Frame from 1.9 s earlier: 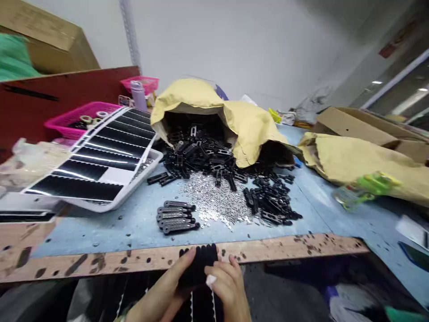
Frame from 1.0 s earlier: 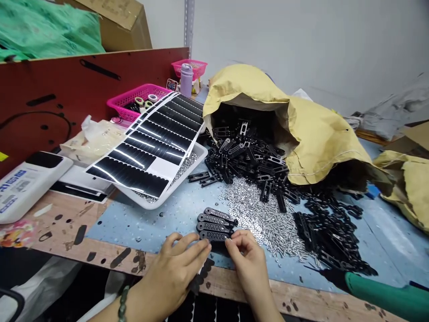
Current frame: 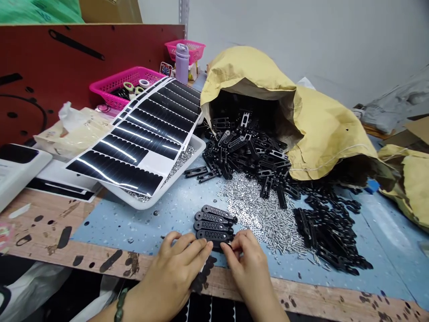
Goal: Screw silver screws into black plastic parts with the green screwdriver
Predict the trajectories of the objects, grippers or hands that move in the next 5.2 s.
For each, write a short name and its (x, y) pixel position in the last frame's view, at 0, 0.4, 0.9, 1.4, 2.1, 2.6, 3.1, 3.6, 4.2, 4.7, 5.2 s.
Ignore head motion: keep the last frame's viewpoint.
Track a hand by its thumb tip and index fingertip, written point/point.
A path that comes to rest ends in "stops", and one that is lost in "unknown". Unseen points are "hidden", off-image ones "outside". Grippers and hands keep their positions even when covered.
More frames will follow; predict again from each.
bunch of black plastic hinged arms: (214, 225) (214, 225) (214, 225) (214, 225) (211, 226) (209, 226) (209, 226) (213, 220) (211, 225) (211, 225) (214, 213)
row of black adhesive strips: (203, 273) (196, 283) (192, 271) (196, 266) (171, 237) (186, 260) (185, 258) (194, 239) (186, 249) (190, 247) (184, 225)
left hand: (193, 262)/(217, 244) (192, 272)/(221, 249) (172, 269)/(206, 240) (177, 265)/(210, 239) (178, 234)/(196, 213) (172, 253)/(203, 229) (178, 248)/(205, 227) (183, 244)/(211, 220) (180, 239)/(205, 219) (183, 239)/(208, 216) (184, 223)/(204, 197)
right hand: (226, 240)/(233, 255) (222, 271)/(211, 270) (219, 229)/(220, 232) (218, 226)/(221, 226) (217, 233)/(210, 231) (216, 213)/(217, 218) (214, 216)/(214, 221) (207, 231)/(201, 217) (214, 207)/(213, 213) (214, 210)/(214, 214) (214, 222)/(205, 220)

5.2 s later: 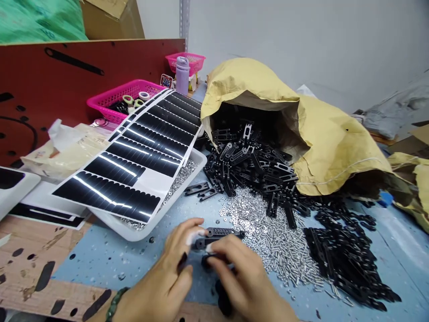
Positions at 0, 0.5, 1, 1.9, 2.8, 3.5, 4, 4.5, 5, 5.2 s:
bunch of black plastic hinged arms: (218, 245) (224, 254) (224, 254) (227, 260) (229, 268) (228, 261) (220, 264) (232, 265) (206, 305) (211, 279)
row of black adhesive strips: (183, 262) (197, 274) (203, 269) outside outside hidden hidden hidden hidden hidden
left hand: (184, 257)/(206, 226) (192, 258)/(218, 235) (199, 257)/(221, 234) (207, 312)/(227, 298) (217, 313)/(228, 302) (215, 277)/(225, 227) (218, 271)/(227, 239) (218, 272)/(231, 238) (195, 264)/(211, 291) (195, 284)/(181, 232)
right hand: (218, 257)/(208, 255) (227, 227)/(227, 232) (228, 228)/(228, 231) (248, 297)/(242, 291) (248, 286)/(244, 297) (242, 281)/(243, 241) (230, 270)/(235, 239) (267, 272)/(261, 243) (228, 245)/(219, 259) (227, 232)/(223, 250)

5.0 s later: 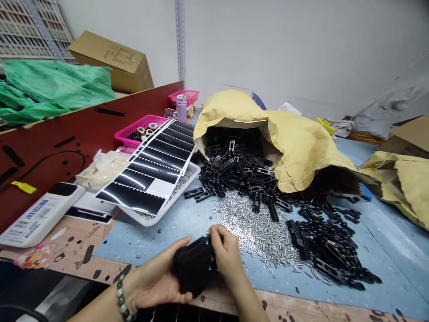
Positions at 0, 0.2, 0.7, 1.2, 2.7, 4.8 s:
bunch of black plastic hinged arms: (196, 264) (203, 255) (204, 252) (200, 253) (203, 247) (203, 247)
left hand: (189, 238)/(201, 259) (189, 251)/(181, 221) (197, 271)/(199, 224) (193, 277)/(191, 233) (179, 316)/(191, 267) outside
right hand: (213, 227)/(209, 240) (216, 223)/(213, 236) (239, 262)/(240, 255) (219, 267)/(213, 266) (182, 300)/(174, 314) outside

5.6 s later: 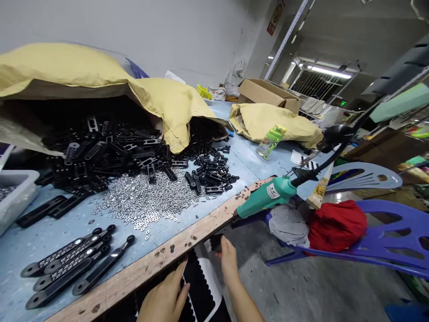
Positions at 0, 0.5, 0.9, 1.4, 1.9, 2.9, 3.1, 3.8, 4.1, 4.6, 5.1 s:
bunch of black plastic hinged arms: (75, 266) (75, 266) (75, 266) (75, 266) (57, 277) (64, 273) (58, 278) (58, 278) (58, 281) (75, 274) (62, 277)
row of black adhesive strips: hidden (154, 283) (105, 299) outside (23, 311) hidden hidden hidden hidden hidden outside
left hand: (185, 282)/(189, 260) (154, 286)/(171, 269) outside/(25, 310) outside/(40, 294) outside/(41, 279) (18, 319)/(57, 268) (7, 311)/(44, 262) outside/(22, 279) (11, 317)/(31, 270) (19, 320)/(27, 288) (3, 309)/(14, 284)
right hand: (223, 237)/(213, 243) (175, 287)/(172, 254) (88, 262)/(89, 267) (65, 262)/(65, 269) (75, 263)/(73, 253) (88, 249)/(85, 251) (70, 256)/(60, 241) (51, 254)/(54, 259) (66, 252)/(61, 255) (110, 248)/(101, 251) (85, 257)/(66, 265)

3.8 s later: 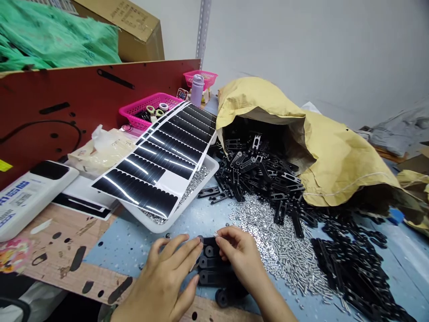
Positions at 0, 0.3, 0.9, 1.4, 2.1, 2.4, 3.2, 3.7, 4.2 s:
bunch of black plastic hinged arms: (214, 267) (214, 264) (224, 271) (219, 266) (225, 272) (226, 269) (228, 265) stops
row of black adhesive strips: hidden hidden hidden (182, 258) (194, 268) (183, 307) outside hidden hidden
left hand: (188, 270)/(206, 246) (192, 267)/(210, 242) (200, 281)/(208, 258) (203, 269)/(207, 250) (217, 286)/(216, 264) outside/(205, 284) outside outside outside
right hand: (217, 236)/(214, 240) (218, 238)/(217, 239) (254, 275)/(249, 272) (242, 269)/(233, 266) (245, 288)/(239, 285) (251, 281)/(247, 271) outside outside outside

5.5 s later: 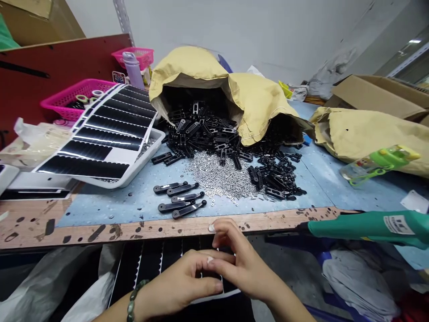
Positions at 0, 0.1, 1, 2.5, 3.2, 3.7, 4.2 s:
handful of black slotted plastic parts: (162, 157) (162, 157) (162, 157) (159, 170) (175, 196) (182, 192) (189, 187)
left hand: (227, 286)/(243, 266) (222, 284)/(234, 265) (177, 224)/(161, 177) (137, 208)/(144, 194) (181, 177)/(187, 185) unknown
right hand: (211, 256)/(208, 232) (221, 236)/(217, 226) (195, 214)/(199, 191) (164, 167)/(157, 164) (246, 154)/(245, 148) (252, 139)/(254, 137) (242, 150)/(239, 149)

